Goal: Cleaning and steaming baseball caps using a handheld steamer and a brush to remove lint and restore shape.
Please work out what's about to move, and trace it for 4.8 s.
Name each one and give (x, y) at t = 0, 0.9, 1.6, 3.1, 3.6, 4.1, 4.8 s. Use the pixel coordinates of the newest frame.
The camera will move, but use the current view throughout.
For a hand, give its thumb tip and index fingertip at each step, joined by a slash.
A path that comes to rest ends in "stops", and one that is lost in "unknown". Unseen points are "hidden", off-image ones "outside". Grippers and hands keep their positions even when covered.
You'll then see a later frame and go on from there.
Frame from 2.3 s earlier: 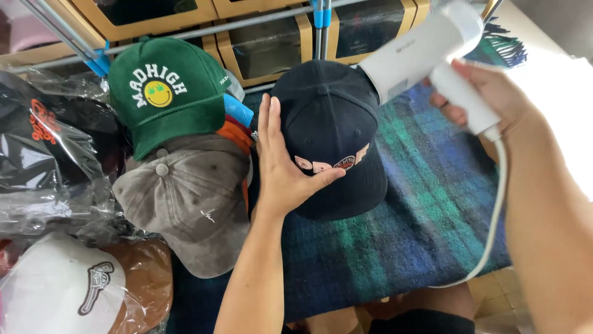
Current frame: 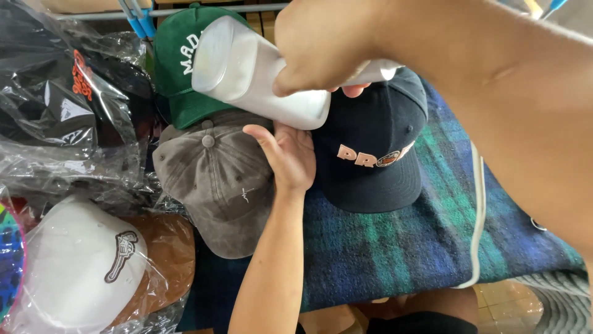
white handheld steamer: (262, 76) (421, 16) (472, 89) (458, 112) stops
wooden bristle brush: (535, 167) (535, 167) hidden (465, 81) (436, 122) (433, 148) (416, 79)
left hand: (252, 135)/(286, 86) (297, 130)/(312, 87) (303, 127)/(317, 87) (379, 155)/(317, 89) (379, 155)/(319, 88) (378, 154)/(317, 89) (378, 155)/(315, 89)
right hand: (285, 74)/(325, 77) outside/(501, 6) (493, 109)/(460, 118) (460, 112)/(457, 82) (446, 139)/(429, 130) (430, 161)/(429, 136) (425, 85)/(425, 97)

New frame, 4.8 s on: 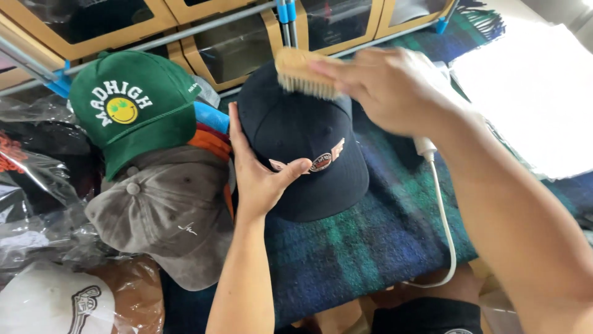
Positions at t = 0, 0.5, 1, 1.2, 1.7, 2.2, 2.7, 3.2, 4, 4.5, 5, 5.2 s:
wooden bristle brush: (313, 74) (291, 70) (269, 65) (272, 51) (229, 80) (230, 177) (300, 152) (258, 161) (240, 145) (270, 96) (298, 79) (283, 92)
navy cap with pink PROF lettering: (302, 139) (299, 137) (301, 140) (299, 138) (297, 143) (300, 125) (295, 135) (301, 127) (304, 135) (308, 128) stops
left hand: (307, 156)/(232, 104) (306, 158)/(228, 103) (306, 164)/(228, 106) (298, 157)/(228, 105) (201, 157)/(221, 110) (174, 161)/(214, 108) (182, 152)/(232, 105) (289, 164)/(245, 132) (226, 138)/(191, 109) (260, 118)/(226, 78) (273, 104)/(249, 60) (259, 107)/(242, 66)
right hand: (339, 73)/(344, 85) (348, 80)/(329, 67) (303, 51)/(277, 48) (298, 38)/(279, 34) (253, 56)/(240, 61) (243, 185)/(255, 177) (322, 166)/(345, 175) (298, 194)/(296, 173) (347, 128)/(347, 74) stops

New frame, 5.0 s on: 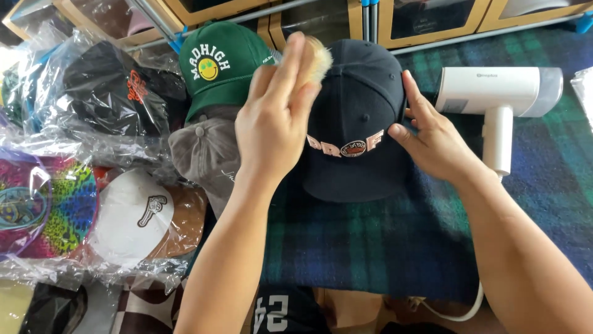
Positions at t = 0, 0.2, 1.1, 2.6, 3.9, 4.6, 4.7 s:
wooden bristle brush: (313, 65) (307, 77) (313, 116) (362, 194) (427, 155) (319, 183) (318, 182)
navy cap with pink PROF lettering: (358, 121) (355, 120) (353, 120) (350, 121) (319, 122) (327, 116) (326, 115)
left hand: (313, 88)/(294, 44) (302, 89)/(295, 49) (307, 144)/(303, 122) (351, 209)/(356, 194) (350, 184)/(359, 170) (269, 119)/(288, 83) (267, 118)/(288, 83)
right hand: (390, 127)/(407, 72) (394, 129)/(406, 74) (396, 130)/(407, 75) (400, 133)/(414, 80) (421, 194)/(428, 134) (351, 171)/(330, 167) (355, 171)/(332, 175)

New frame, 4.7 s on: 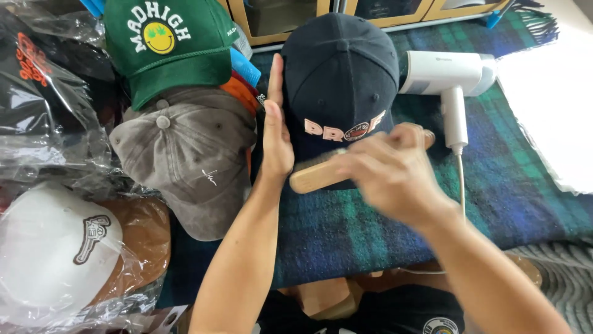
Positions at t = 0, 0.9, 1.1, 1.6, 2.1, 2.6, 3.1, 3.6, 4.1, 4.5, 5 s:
wooden bristle brush: (324, 173) (354, 200) (407, 123) (391, 146) (381, 162) (392, 145) (341, 161) (343, 221) (361, 24) (315, 30) (344, 22)
left hand: (267, 103)/(278, 61) (268, 103)/(276, 63) (269, 104)/(277, 63) (266, 102)/(276, 62) (268, 102)/(279, 62) (266, 103)/(279, 63) (227, 103)/(278, 63) (228, 101)/(281, 65) (331, 130)/(276, 63) (348, 143)/(274, 66) (348, 142)/(274, 65)
right hand: (362, 157)/(342, 164) (384, 174)/(377, 185) (428, 113)/(424, 120) (427, 129)/(413, 141) (406, 145)/(400, 157) (425, 127)/(414, 136) (379, 163)/(354, 160) (367, 196)/(342, 194) (372, 26)/outside (324, 23)/(322, 8) (400, 53)/(414, 62)

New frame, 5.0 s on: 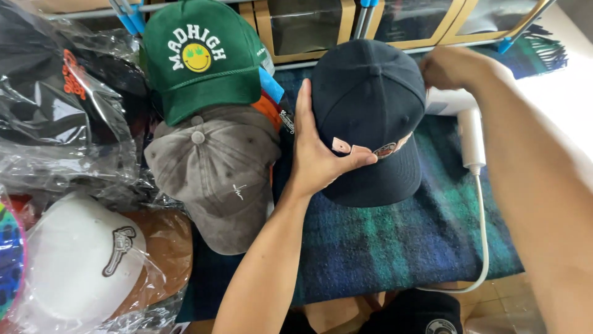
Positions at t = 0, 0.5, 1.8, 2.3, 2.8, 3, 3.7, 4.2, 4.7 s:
wooden bristle brush: (369, 46) (389, 41) (441, 115) (427, 135) (414, 201) (422, 158) (349, 227) (338, 163) (333, 183)
left hand: (372, 159)/(303, 83) (372, 158)/(303, 84) (375, 162)/(304, 77) (374, 161)/(302, 77) (370, 154)/(304, 82) (370, 154)/(305, 81) (276, 117)/(308, 80) (260, 114)/(312, 80) (253, 115)/(310, 80)
right hand: (416, 75)/(429, 83) (407, 35)/(405, 41) (453, 124)/(449, 107) (440, 147)/(436, 131) (440, 218)/(427, 189) (441, 182)/(432, 153) (379, 238)/(378, 241) (360, 185)/(332, 162) (358, 206)/(351, 191)

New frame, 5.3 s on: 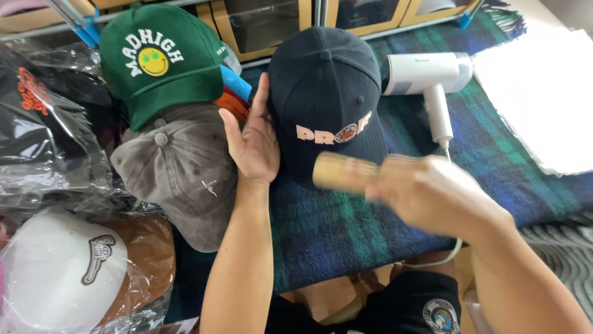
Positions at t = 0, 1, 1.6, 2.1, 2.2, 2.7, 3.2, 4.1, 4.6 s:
wooden bristle brush: (350, 175) (395, 127) (368, 181) (340, 217) (352, 174) (416, 123) (473, 109) (485, 112) (485, 112)
navy cap with pink PROF lettering: (326, 107) (327, 107) (326, 109) (326, 104) (327, 107) (325, 107) (325, 108) (332, 105) (334, 81)
left hand: (221, 112)/(267, 72) (226, 110)/(269, 73) (227, 110)/(269, 74) (227, 111)/(268, 74) (228, 110)/(269, 74) (301, 120)/(263, 74) (302, 126)/(264, 74) (277, 112)/(269, 94) (274, 121)/(259, 89)
right hand: (371, 211)/(382, 220) (414, 149)/(404, 123) (395, 207)/(372, 189) (378, 220)/(371, 232) (377, 195)/(361, 178) (444, 164)/(436, 140) (476, 143)/(467, 118) (390, 120)/(386, 71) (412, 119)/(392, 92)

